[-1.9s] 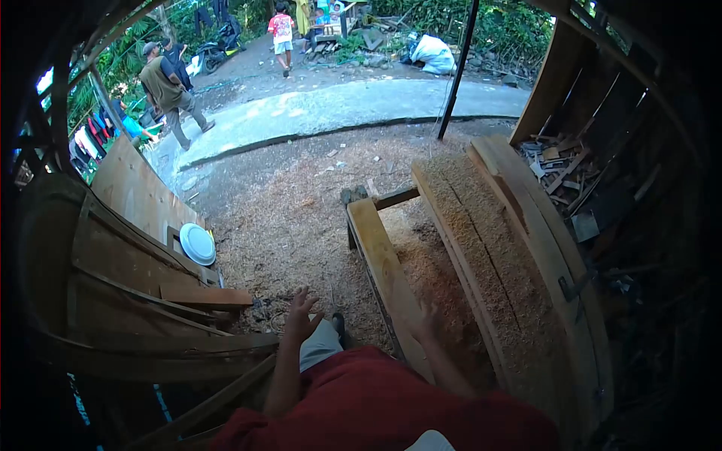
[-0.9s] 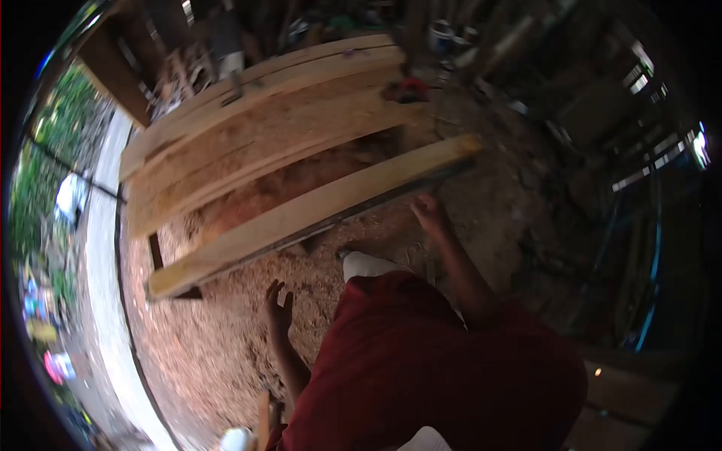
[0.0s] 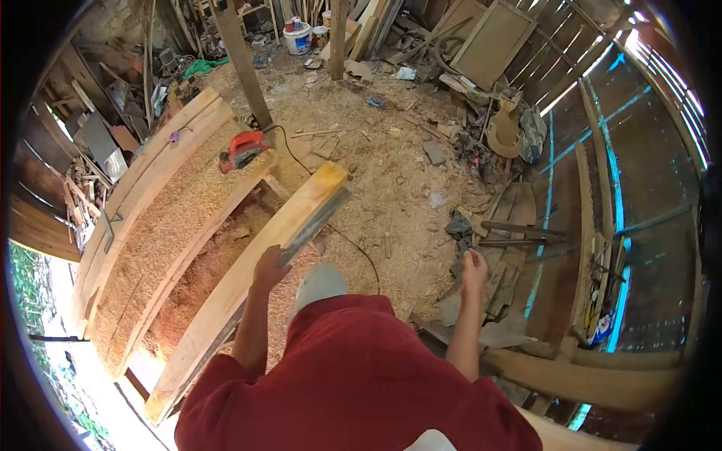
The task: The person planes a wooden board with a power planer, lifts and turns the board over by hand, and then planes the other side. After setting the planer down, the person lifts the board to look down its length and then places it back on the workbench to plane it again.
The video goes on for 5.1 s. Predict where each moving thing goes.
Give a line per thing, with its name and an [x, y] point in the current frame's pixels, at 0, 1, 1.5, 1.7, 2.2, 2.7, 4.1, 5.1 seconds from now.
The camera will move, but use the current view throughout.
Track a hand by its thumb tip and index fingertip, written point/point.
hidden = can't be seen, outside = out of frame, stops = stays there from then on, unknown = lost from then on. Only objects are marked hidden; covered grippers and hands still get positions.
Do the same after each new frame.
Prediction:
long pale wooden board with yellow-stained end: [235, 282] [235, 282] [259, 237] [263, 236] [279, 224] [290, 223] [279, 230] [252, 255]
left hand: [289, 267]/[284, 250] [316, 174]/[302, 172] [322, 181]/[317, 193] [334, 179]/[333, 194] [333, 176]/[327, 191] [338, 181]/[334, 195] [337, 183]/[332, 195] [327, 183]/[327, 198]
right hand: [465, 251]/[470, 249] [330, 127]/[326, 126] [313, 165]/[303, 168] [320, 170]/[309, 173] [321, 172]/[310, 179] [328, 176]/[315, 182] [323, 180]/[306, 188] [291, 208]/[279, 215]

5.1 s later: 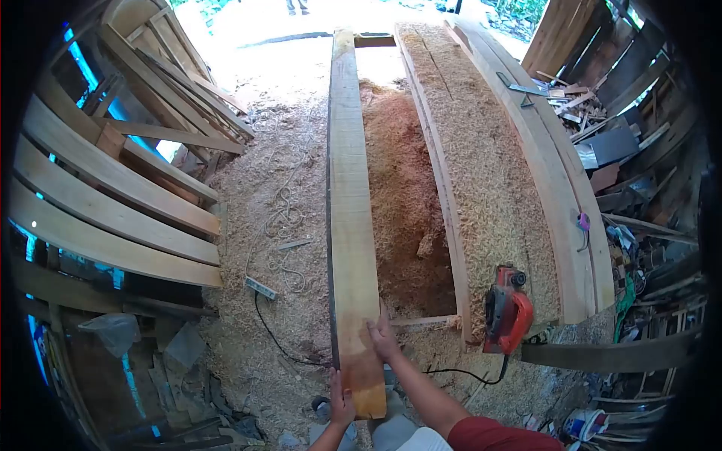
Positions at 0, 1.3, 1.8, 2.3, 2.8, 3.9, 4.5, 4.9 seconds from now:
long pale wooden board with yellow-stained end: [353, 225] [350, 213] [343, 239] [346, 267] [344, 328] hidden hidden hidden
left hand: [349, 389]/[338, 371] [346, 379]/[337, 360] [341, 380]/[334, 362] [332, 386]/[333, 367] [316, 425]/[327, 400] unknown
right hand: [368, 321]/[376, 301] [364, 309]/[377, 288] [360, 310]/[371, 289] [380, 371]/[373, 355] [393, 410]/[382, 378] unknown

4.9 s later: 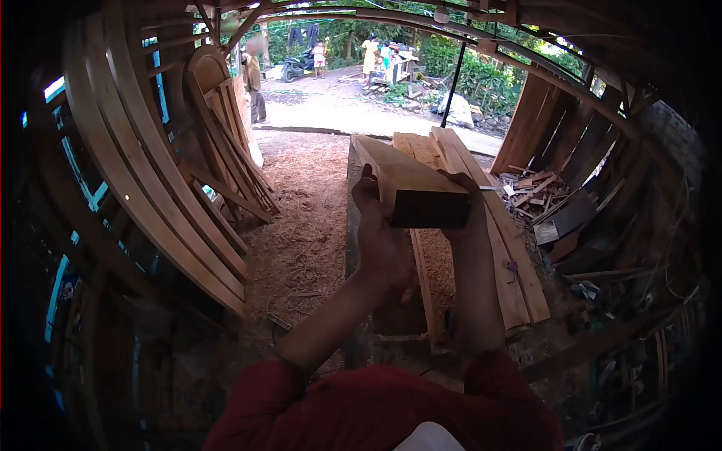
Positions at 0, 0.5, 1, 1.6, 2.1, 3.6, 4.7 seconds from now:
long pale wooden board with yellow-stained end: [400, 171] [399, 190] [385, 244] [364, 308] [363, 317] [352, 305] [352, 305]
red and grey power planer: [459, 320] [459, 320] [459, 320] [459, 320] [459, 320] [451, 340] outside
black power cord: [432, 370] [432, 370] [432, 370] [432, 370] [432, 370] [432, 370] [351, 388]
left hand: [387, 206]/[379, 176] [379, 232]/[379, 203] [351, 325]/[363, 317] [343, 362]/[346, 351] [347, 365]/[345, 351] [353, 397]/[348, 389] outside/[323, 448]
right hand: [456, 176]/[440, 170] [452, 195]/[427, 196] [408, 314]/[401, 305] [379, 352]/[377, 341] [377, 356]/[376, 344] [454, 331]/[454, 333] unknown

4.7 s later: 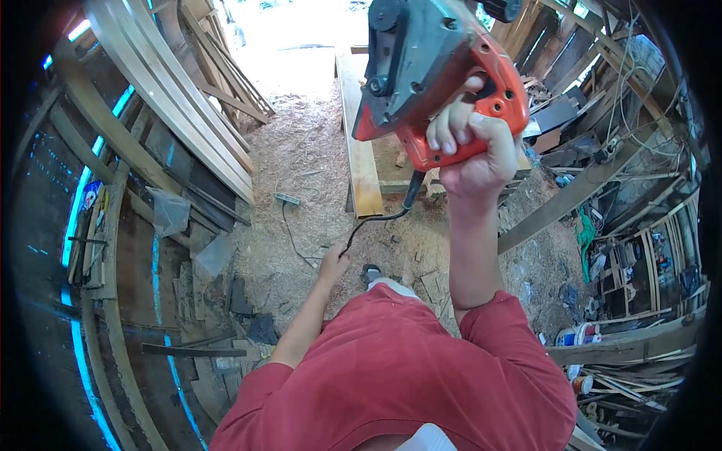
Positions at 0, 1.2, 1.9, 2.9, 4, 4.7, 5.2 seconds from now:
red and grey power planer: [440, 79] [371, 217] [358, 224] [360, 232] [360, 230] [359, 227] [360, 223]
black power cord: [363, 221] [327, 245] [326, 237] [326, 243] [328, 243] [326, 240] [327, 238]
left hand: [349, 252]/[348, 246] [280, 193]/[278, 195] [275, 200]/[275, 199] [279, 203]/[280, 204] [284, 207]/[284, 209] [282, 205]/[282, 207] [282, 201]/[282, 204]
right hand: [474, 117]/[467, 80] [366, 205]/[369, 208] [355, 215]/[356, 216] [361, 215]/[357, 226] [364, 218]/[358, 229] [363, 215]/[356, 227] [363, 213]/[358, 223]

